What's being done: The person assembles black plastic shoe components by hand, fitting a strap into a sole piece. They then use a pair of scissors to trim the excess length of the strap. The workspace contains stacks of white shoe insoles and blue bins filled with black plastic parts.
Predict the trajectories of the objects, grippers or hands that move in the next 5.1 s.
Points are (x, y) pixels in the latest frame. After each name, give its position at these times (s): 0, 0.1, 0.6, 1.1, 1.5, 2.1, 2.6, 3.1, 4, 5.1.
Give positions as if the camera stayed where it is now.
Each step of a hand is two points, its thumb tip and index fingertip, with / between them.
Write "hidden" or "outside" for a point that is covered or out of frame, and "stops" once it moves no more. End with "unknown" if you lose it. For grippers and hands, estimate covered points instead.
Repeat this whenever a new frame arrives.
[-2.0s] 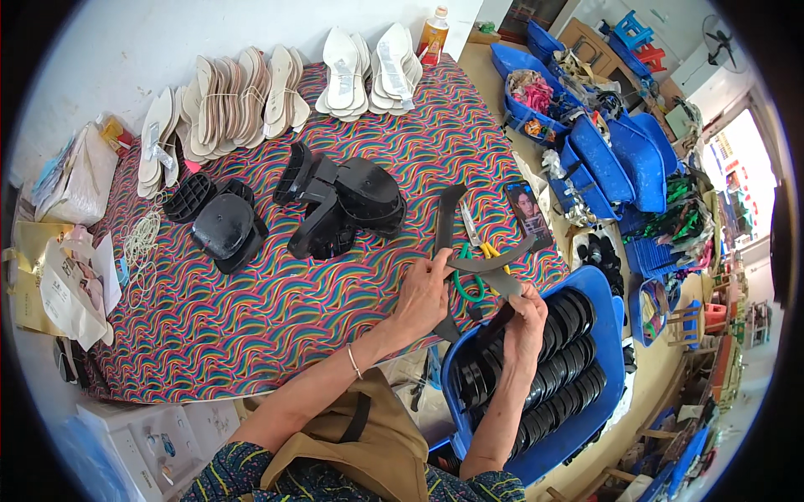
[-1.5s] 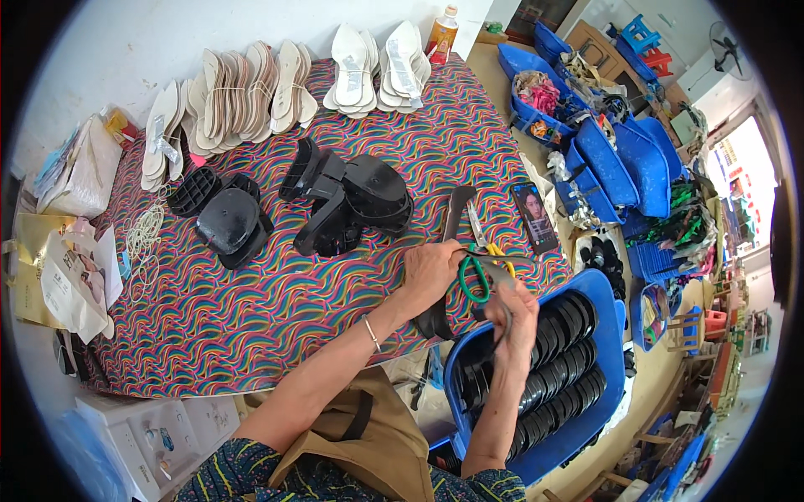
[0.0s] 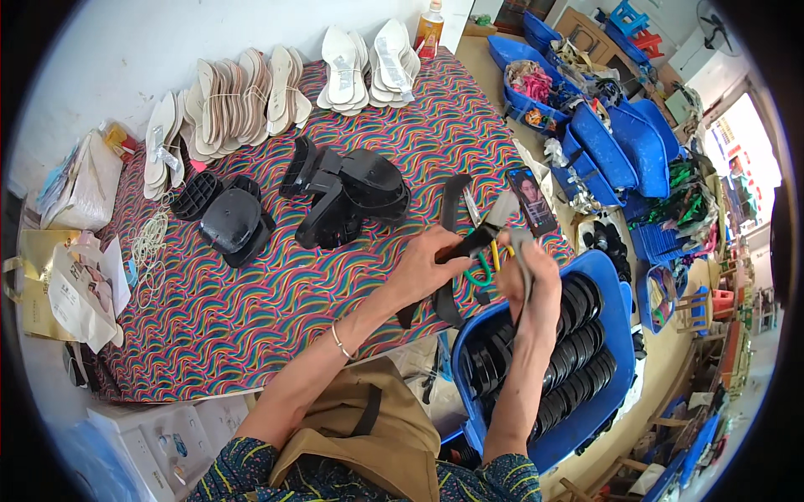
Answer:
black strap with gray backing: (457, 252) (458, 253) (427, 335) (435, 330) (441, 325) (431, 310) (413, 313) (428, 348) (407, 349) (391, 284)
black strap with gray backing: (524, 279) (490, 264) (459, 279) (445, 272) (422, 294) (404, 290) (395, 312) (385, 313) (375, 325) (365, 297)
green and yellow scissors: (484, 252) (484, 252) (484, 252) (484, 252) (484, 252) (484, 252) (484, 252) (484, 252) (484, 252) (479, 227)
left hand: (469, 259)/(465, 250) (471, 255)/(475, 253) (449, 273)/(463, 282) (433, 309)/(432, 275) (399, 309)/(401, 284) (389, 304)/(404, 281) (407, 320)/(384, 316) (396, 313)/(395, 312) (397, 332)/(394, 330) (359, 273)/(354, 269)
right hand: (527, 242)/(502, 237) (493, 277)/(475, 271) (472, 274)/(474, 256) (437, 276)/(449, 259) (424, 307)/(427, 274) (424, 311)/(422, 298) (415, 316)/(416, 316) (435, 317)/(421, 329) (423, 308)/(403, 327) (487, 260)/(490, 237)

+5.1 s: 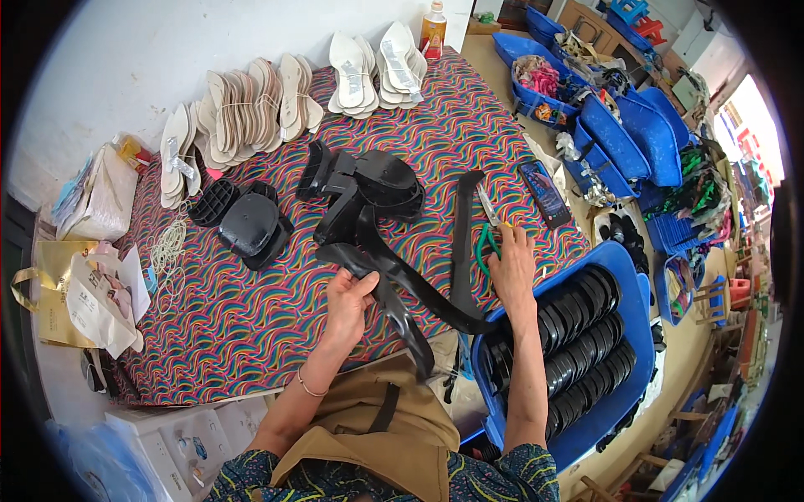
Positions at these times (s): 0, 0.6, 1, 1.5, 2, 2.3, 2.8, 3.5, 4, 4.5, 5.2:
black strap with gray backing: (408, 281) (399, 276) (395, 272) (393, 266) (397, 271) (400, 273) (401, 275) (393, 289) (393, 289) (399, 278) (497, 267)
black strap with gray backing: (383, 295) (382, 295) (373, 292) (374, 294) (373, 288) (374, 287) (375, 288) (370, 296) (346, 314) (341, 325) (351, 314)
green and yellow scissors: (492, 222) (478, 297) (414, 330) (413, 321) (411, 312) (416, 314) (415, 310) (438, 285) (506, 237) stops
left hand: (376, 271)/(371, 267) (376, 276)/(372, 270) (371, 278)/(367, 270) (374, 282)/(369, 273) (377, 283)/(370, 270) (380, 285)/(371, 264) (382, 287)/(368, 267) (372, 284)/(358, 261) (342, 296)/(342, 288) (335, 301)/(333, 293) (342, 302)/(355, 318)
right hand: (502, 254)/(504, 231) (488, 333)/(476, 292) (437, 353)/(413, 332) unknown

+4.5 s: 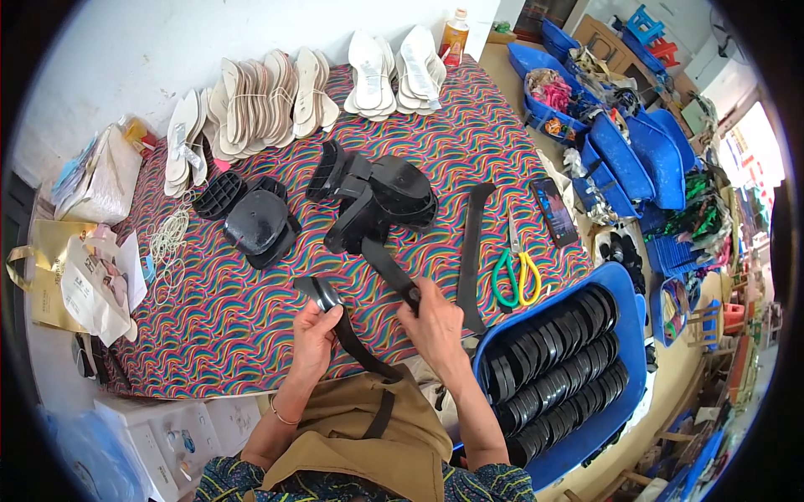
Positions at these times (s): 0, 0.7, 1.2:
black strap with gray backing: (407, 289) (506, 284) (506, 284)
black strap with gray backing: (343, 331) (358, 324) (368, 323)
left hand: (339, 306)/(337, 298) (349, 311)/(362, 328) (358, 342)/(379, 333)
right hand: (410, 302)/(417, 282) (411, 297)/(406, 291) (379, 290)/(377, 286)

